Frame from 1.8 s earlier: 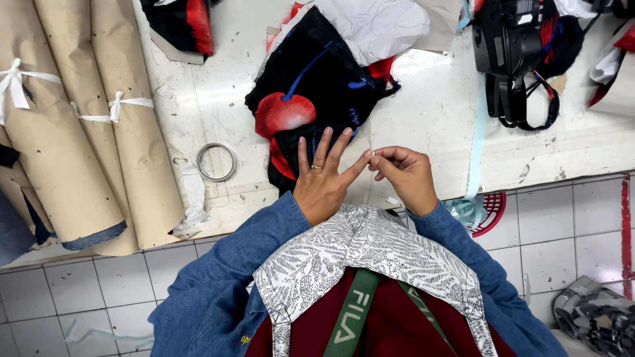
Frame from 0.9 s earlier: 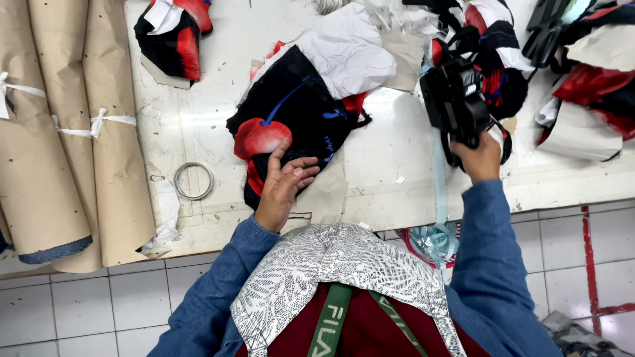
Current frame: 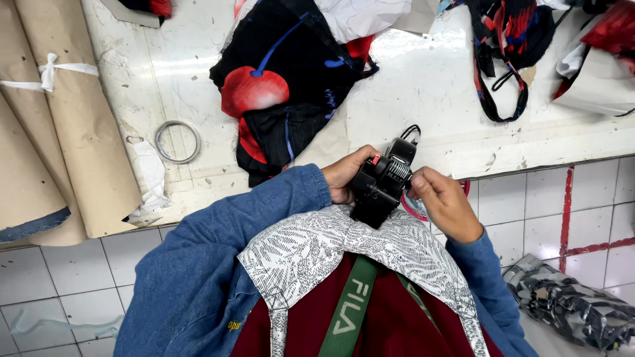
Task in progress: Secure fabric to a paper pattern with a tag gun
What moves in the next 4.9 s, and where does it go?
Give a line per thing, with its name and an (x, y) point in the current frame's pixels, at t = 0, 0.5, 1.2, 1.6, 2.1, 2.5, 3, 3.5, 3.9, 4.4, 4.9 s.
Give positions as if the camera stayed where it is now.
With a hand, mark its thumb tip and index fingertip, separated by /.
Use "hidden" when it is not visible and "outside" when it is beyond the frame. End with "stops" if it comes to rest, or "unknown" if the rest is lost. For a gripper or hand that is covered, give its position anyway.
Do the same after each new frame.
right hand: (417, 172)/(409, 186) (414, 177)/(404, 201) (413, 181)/(402, 200) (407, 183)/(404, 200) (412, 182)/(404, 202) (407, 189)/(406, 197) (406, 188)/(406, 194) stops

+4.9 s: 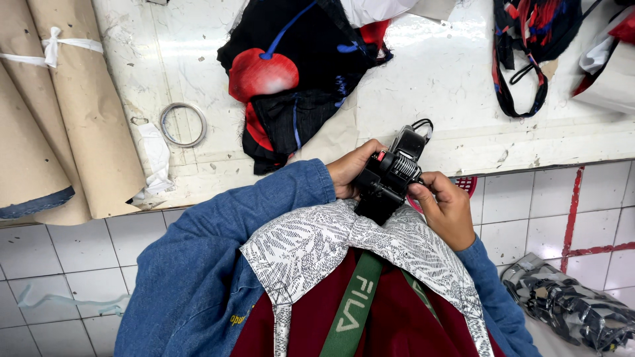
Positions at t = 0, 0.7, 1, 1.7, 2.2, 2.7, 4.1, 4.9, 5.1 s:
black tag gun: (392, 175) (388, 175) (387, 168) (351, 183) (357, 190) (393, 155) (403, 142) (406, 145) (420, 129)
stack of black cherry-print fabric: (297, 67) (297, 67) (297, 67) (297, 67) (297, 67) (290, 71) (292, 91) stops
left hand: (386, 151)/(387, 167) (385, 152)/(386, 166) (388, 146)/(382, 141) (362, 161)/(379, 147) (336, 154)/(340, 127) (300, 144)/(303, 143) (273, 136)/(223, 129) (306, 155)/(307, 153) (327, 170)/(321, 156)
right hand: (414, 184)/(414, 188) (412, 180)/(404, 198) (414, 181)/(422, 168) (373, 200)/(375, 169) (396, 206)/(383, 182) (412, 192)/(421, 184) (434, 166)/(441, 153) (435, 170)/(435, 149) (436, 160)/(444, 147)

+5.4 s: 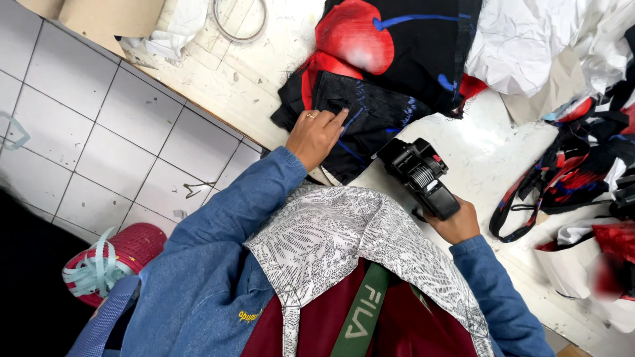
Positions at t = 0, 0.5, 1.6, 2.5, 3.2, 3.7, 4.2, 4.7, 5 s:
black tag gun: (419, 177) (440, 175) (443, 171) (442, 169) (416, 168) (471, 167) (456, 176) (467, 174) (467, 174)
left hand: (344, 127)/(347, 114) (354, 163)/(358, 149) (352, 153)/(351, 143) (352, 151)/(354, 141) (342, 127)/(347, 115) (333, 114)/(346, 91) (360, 167)/(370, 158) (343, 106)/(345, 65) (368, 142)/(391, 122)
right hand: (423, 212)/(435, 204) (434, 212)/(446, 211) (433, 207)/(445, 203) (435, 205)/(448, 204) (420, 207)/(435, 202) (452, 203)/(469, 202) (457, 216)/(488, 191) (390, 147)/(389, 138) (381, 143)/(384, 136)

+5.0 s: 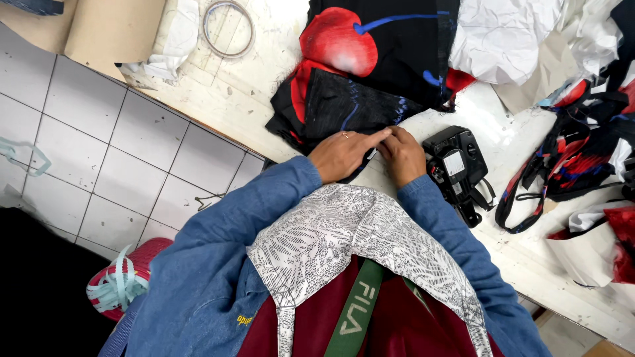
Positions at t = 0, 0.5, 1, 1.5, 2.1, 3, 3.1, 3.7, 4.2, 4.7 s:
small white sticker label: (381, 151) (387, 162) (392, 163) (389, 166) (390, 159) (394, 168) (401, 163) (396, 141) (384, 144) (370, 147)
small white sticker label: hidden hidden hidden hidden hidden hidden (391, 166) (366, 166) (338, 160) (338, 159)
left hand: (361, 145)/(381, 124) (380, 163)/(376, 112) (382, 167)/(380, 114) (380, 166)/(382, 110) (386, 158)/(406, 114) (388, 168)/(384, 107) (386, 166)/(381, 106) (372, 151)/(366, 106) (343, 144)/(333, 104) (346, 140)/(325, 102)
right hand: (377, 145)/(380, 138) (392, 163)/(388, 160) (393, 163)/(397, 157) (390, 163)/(395, 164) (390, 162)/(392, 162) (396, 167)/(394, 169) (404, 162)/(401, 165) (405, 151)/(397, 140) (392, 144)/(392, 145) (374, 144)/(377, 145)

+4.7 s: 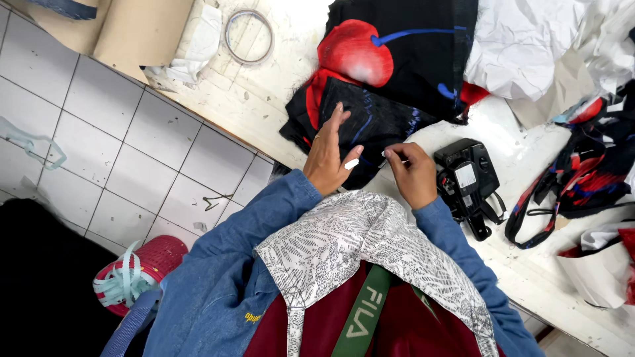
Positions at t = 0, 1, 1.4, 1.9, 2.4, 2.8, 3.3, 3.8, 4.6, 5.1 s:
black tag gun: (468, 181) (468, 181) (468, 181) (466, 180) (447, 179) (426, 178) (436, 178) (454, 191) (455, 187) (457, 186)
small white sticker label: (384, 154) (399, 149) (389, 152) hidden hidden hidden hidden hidden hidden hidden
left hand: (360, 146)/(342, 107) (364, 182)/(363, 173) (363, 180)/(362, 170) (355, 162)/(359, 158) (349, 138)/(354, 120) (349, 127)/(351, 116) (348, 128)/(353, 117) (349, 130)/(355, 123) (361, 173)/(356, 156) (360, 163)/(365, 148)
right hand: (387, 151)/(389, 152) (405, 148)/(406, 149) (391, 150)/(402, 153) (464, 224)/(497, 198) (453, 224)/(458, 220) (436, 217)/(448, 208) (437, 212)/(447, 204) (447, 226)/(458, 222) (451, 221)/(462, 214) (450, 222)/(462, 217)

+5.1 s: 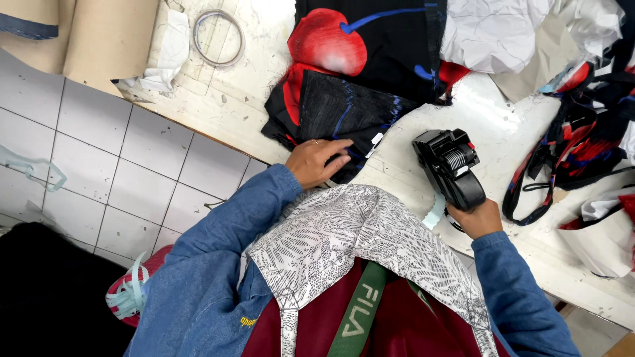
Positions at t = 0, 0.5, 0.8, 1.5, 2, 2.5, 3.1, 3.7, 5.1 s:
black tag gun: (449, 169) (444, 165) (418, 160) (442, 157) (443, 158) (446, 159) (436, 158) (413, 160) (425, 161)
left hand: (345, 155)/(349, 139) (346, 157)/(344, 147) (331, 127)/(335, 121) (343, 152)/(343, 143) (341, 145)/(340, 137) (344, 150)/(343, 143) (345, 144)/(342, 134) (333, 126)/(334, 114) (343, 135)/(341, 121)
right hand: (446, 205)/(458, 199) (442, 199)/(453, 193) (432, 197)/(445, 186) (439, 196)/(452, 193) (439, 199)/(452, 196) (440, 196)/(453, 197) (432, 196)/(445, 190) (421, 202)/(436, 193) (426, 198)/(440, 188)

